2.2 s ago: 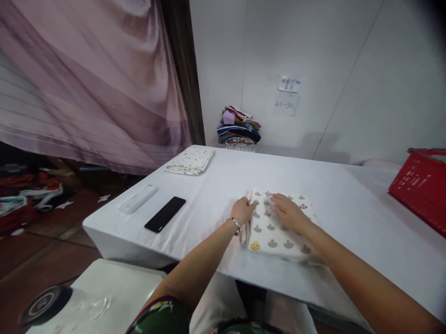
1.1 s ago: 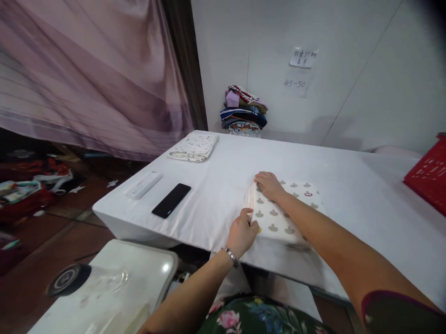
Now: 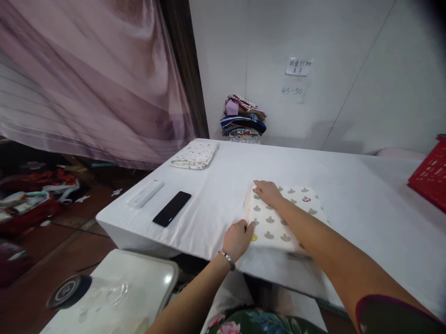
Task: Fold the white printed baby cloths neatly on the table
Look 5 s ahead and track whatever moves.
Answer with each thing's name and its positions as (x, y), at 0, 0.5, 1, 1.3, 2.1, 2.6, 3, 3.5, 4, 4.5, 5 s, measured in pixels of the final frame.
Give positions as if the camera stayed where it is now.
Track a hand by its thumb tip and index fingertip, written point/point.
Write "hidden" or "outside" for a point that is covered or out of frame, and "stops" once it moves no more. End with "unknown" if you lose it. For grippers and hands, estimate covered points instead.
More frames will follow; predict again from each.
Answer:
left hand: (253, 222)/(248, 234) (265, 216)/(263, 203) (265, 215)/(261, 202) (266, 214)/(262, 202) (262, 208)/(255, 196) (261, 209)/(254, 197) (261, 210)/(254, 197) (282, 197)/(274, 185) (277, 196)/(267, 184) (254, 185)/(245, 182) (261, 189)/(251, 194)
right hand: (255, 188)/(253, 182) (265, 187)/(265, 178) (291, 195)/(293, 187) (305, 216)/(305, 204) (325, 255)/(334, 229) (336, 251)/(340, 231) (334, 254)/(329, 241) (301, 202)/(305, 187) (296, 202)/(301, 192) (312, 199)/(317, 194) (309, 193)/(309, 201)

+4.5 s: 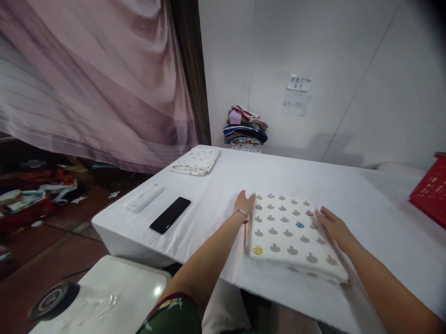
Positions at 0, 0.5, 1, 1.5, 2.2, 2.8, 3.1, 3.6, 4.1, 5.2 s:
white mushroom-print baby cloth: (289, 233) (288, 233) (289, 231) (295, 234) (308, 202) (282, 223) (284, 224) stops
left hand: (255, 195)/(246, 191) (262, 199)/(252, 203) (262, 205)/(256, 201) unknown
right hand: (314, 212)/(318, 207) (310, 206)/(310, 214) (308, 205)/(306, 205) (327, 209)/(318, 189) (364, 182)/(362, 161) (325, 252)/(318, 244) (332, 259)/(320, 247) (320, 259)/(317, 240) (323, 257)/(320, 239) (325, 255)/(319, 236)

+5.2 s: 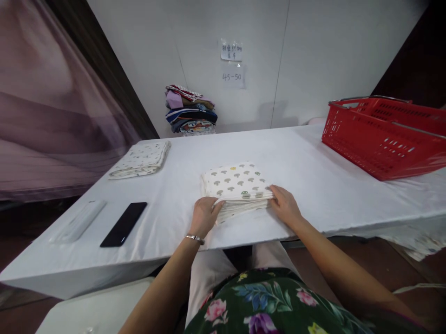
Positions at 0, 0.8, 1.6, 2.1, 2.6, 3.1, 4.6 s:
left hand: (223, 203)/(221, 205) (222, 219)/(223, 205) (219, 216)/(220, 211) (232, 210)/(231, 207) (235, 216)/(233, 211) (228, 213)/(232, 209) (223, 220)/(229, 211)
right hand: (272, 199)/(266, 188) (276, 199)/(271, 189) (263, 201)/(257, 191) (254, 202)/(249, 199) (257, 207)/(252, 203) (257, 205)/(251, 202) (248, 203)/(243, 191)

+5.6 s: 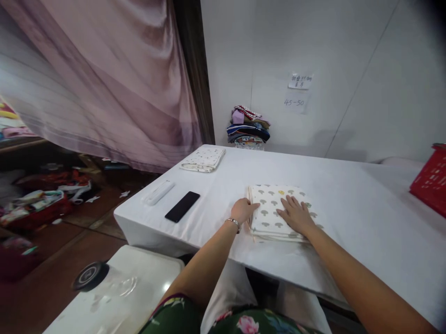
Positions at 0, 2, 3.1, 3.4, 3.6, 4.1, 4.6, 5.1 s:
left hand: (257, 205)/(253, 208) (246, 194)/(247, 195) (247, 206)/(248, 205) (254, 205)/(252, 207) (251, 203)/(252, 207) (251, 209)/(248, 201) (253, 202)/(252, 210) (251, 199)/(252, 208)
right hand: (279, 210)/(281, 201) (263, 198)/(264, 190) (254, 208)/(255, 209) (256, 207)/(255, 208) (256, 206)/(254, 206) (258, 205)/(254, 204) (257, 204)/(256, 196) (252, 210)/(250, 207)

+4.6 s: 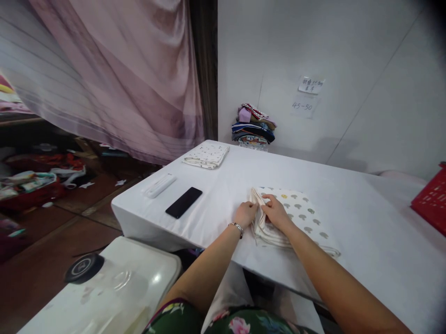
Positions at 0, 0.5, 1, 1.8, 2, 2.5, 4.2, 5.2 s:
left hand: (257, 203)/(255, 212) (255, 201)/(255, 210) (259, 201)/(255, 208) (264, 210)/(252, 196) (265, 214)/(258, 200) (265, 222)/(253, 204) (266, 187)/(260, 191) (269, 186)/(263, 179)
right hand: (262, 207)/(261, 198) (256, 212)/(253, 209) (321, 211)/(325, 211) (314, 217)/(319, 215) (312, 220)/(320, 213) (308, 223)/(309, 207) (302, 193)/(301, 197) (345, 194)/(338, 174)

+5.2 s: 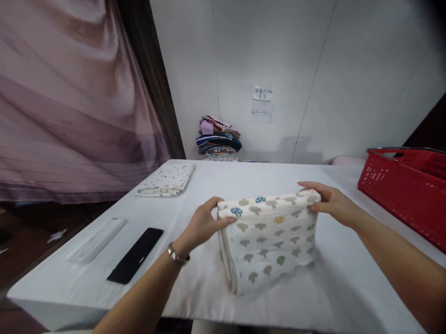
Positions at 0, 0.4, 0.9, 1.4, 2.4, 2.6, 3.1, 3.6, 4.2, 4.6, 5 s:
white mushroom-print baby cloth: (269, 239) (265, 178) (259, 235) (259, 237) stops
left hand: (233, 214)/(226, 205) (226, 201)/(225, 191) (239, 284)/(240, 261) (239, 284)/(240, 272) (253, 242)/(242, 225) (253, 243)/(243, 225) (230, 213)/(224, 213) (227, 212)/(222, 217) (227, 216)/(224, 222) (222, 217)/(222, 230) (223, 224)/(221, 224)
right hand: (307, 204)/(298, 182) (310, 191)/(303, 177) (308, 262)/(293, 250) (294, 261)/(284, 252) (264, 215)/(264, 203) (264, 218)/(265, 208) (264, 214)/(265, 206) (262, 216)/(263, 207) (241, 247)/(239, 228) (227, 258)/(228, 233) (226, 259)/(225, 234)

